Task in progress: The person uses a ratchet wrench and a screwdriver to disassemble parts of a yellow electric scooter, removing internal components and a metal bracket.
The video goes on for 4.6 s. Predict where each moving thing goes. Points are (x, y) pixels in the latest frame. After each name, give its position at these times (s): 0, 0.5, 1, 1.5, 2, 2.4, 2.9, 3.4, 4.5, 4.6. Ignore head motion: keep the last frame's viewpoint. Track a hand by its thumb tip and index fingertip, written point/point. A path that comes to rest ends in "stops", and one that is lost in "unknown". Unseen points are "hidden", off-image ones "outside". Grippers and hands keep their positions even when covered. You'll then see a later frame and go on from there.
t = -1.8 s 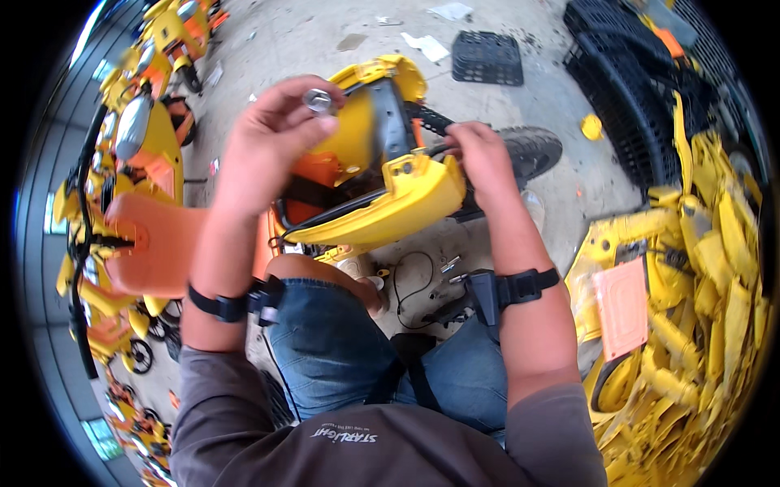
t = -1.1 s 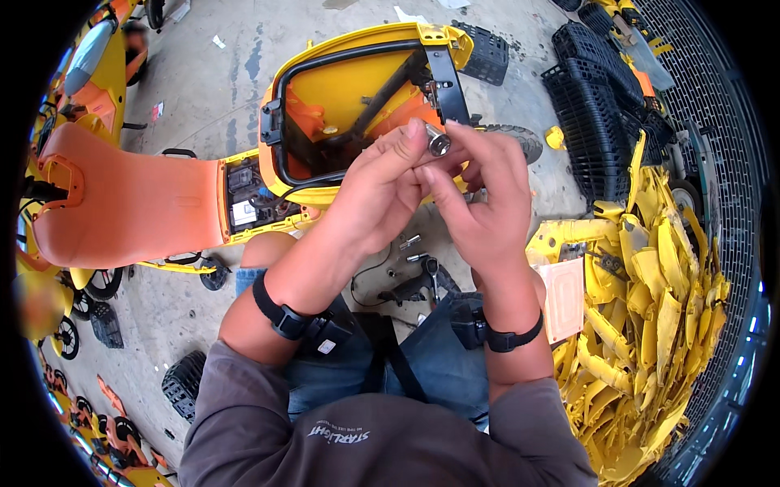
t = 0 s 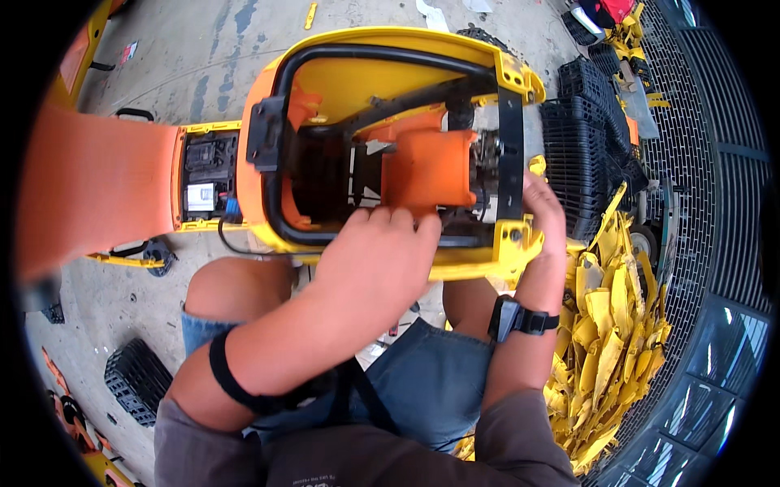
left hand: (420, 280)/(416, 237) (415, 299)/(417, 247) (423, 287)/(413, 242) (423, 253)/(411, 206) (448, 267)/(421, 219) (451, 263)/(420, 226) (433, 258)/(416, 218) (430, 257)/(416, 201) (422, 312)/(416, 275) (422, 316)/(417, 278)
right hand: (523, 179)/(511, 168) (479, 203)/(474, 196) (450, 203)/(450, 191) (519, 182)/(511, 190) (414, 252)/(416, 263) (376, 256)/(374, 269) (349, 271)/(361, 272) (376, 260)/(374, 261) (503, 197)/(500, 193) (497, 201)/(495, 195)

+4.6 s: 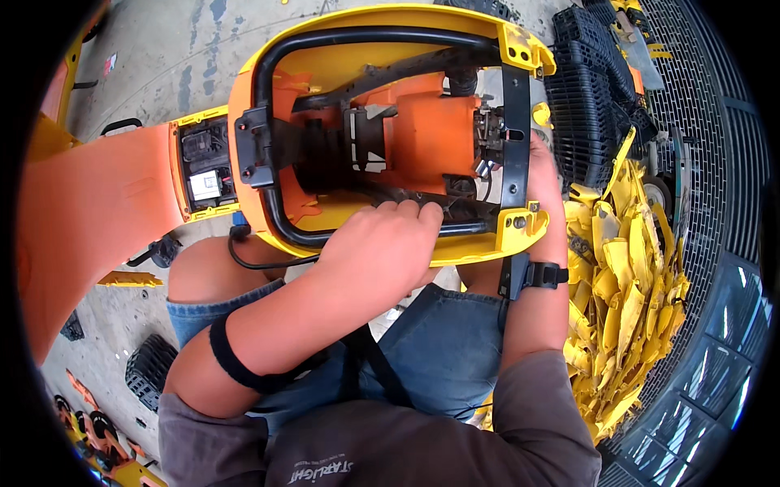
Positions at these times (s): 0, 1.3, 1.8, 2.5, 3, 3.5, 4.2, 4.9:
yellow and orange electric scooter: (262, 164) (255, 173) (263, 157) (280, 164) (284, 193) (280, 161) (254, 167) (230, 189)
left hand: (427, 269)/(417, 226) (446, 252)/(425, 200) (448, 182)/(420, 127) unknown
right hand: (499, 141)/(496, 136) (535, 113)/(522, 113) (512, 150)/(518, 109) (492, 131)/(522, 97) (493, 137)/(525, 98) (485, 139)/(516, 94) (473, 188)/(495, 131) (454, 200)/(479, 148)

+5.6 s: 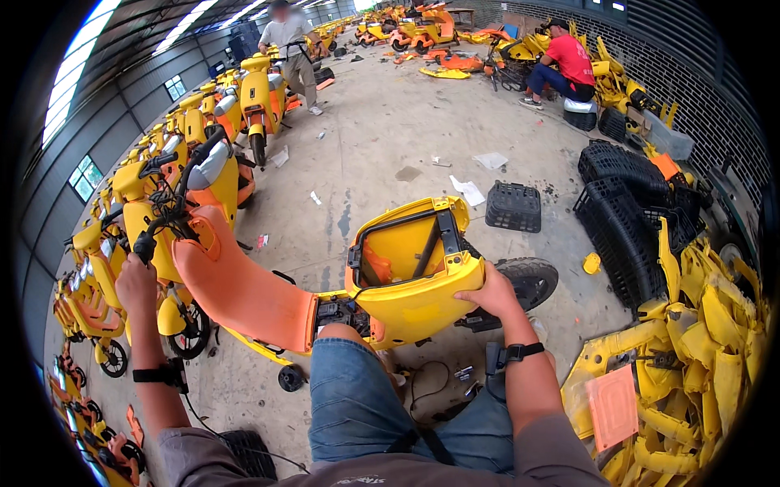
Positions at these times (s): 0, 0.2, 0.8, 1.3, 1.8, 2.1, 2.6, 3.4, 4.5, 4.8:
left hand: (143, 263)/(134, 267) (134, 268)/(122, 269) (128, 291)/(117, 292) (134, 287)/(123, 291) (138, 275)/(125, 281) (135, 271)/(120, 267) unknown

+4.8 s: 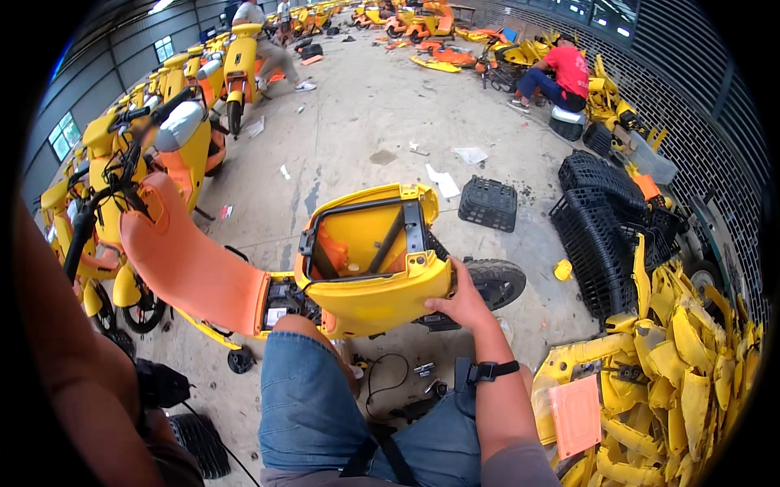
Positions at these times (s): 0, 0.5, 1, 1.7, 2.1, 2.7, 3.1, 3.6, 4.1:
long chrome socket: hidden (517, 332) (461, 332) (474, 267) (464, 264) (466, 254) (484, 286) (449, 339) (421, 376)
yellow and orange electric scooter: (305, 292) (305, 283) (302, 275) stops
left hand: (155, 205)/(134, 82) (357, 308)/(355, 274) (372, 297)/(367, 271) (405, 280)/(388, 276) (385, 274)/(377, 279) (399, 284)/(385, 258) (409, 281)/(394, 268) (343, 267)/(340, 260) (348, 279)/(347, 277)
right hand: (429, 300)/(452, 259) (507, 311)/(507, 301) (468, 318)/(468, 309) (486, 258)/(482, 255) (465, 254)/(469, 253) (472, 243)/(474, 244) (486, 270)/(486, 267) (456, 349)/(455, 343) (416, 379)/(430, 376)

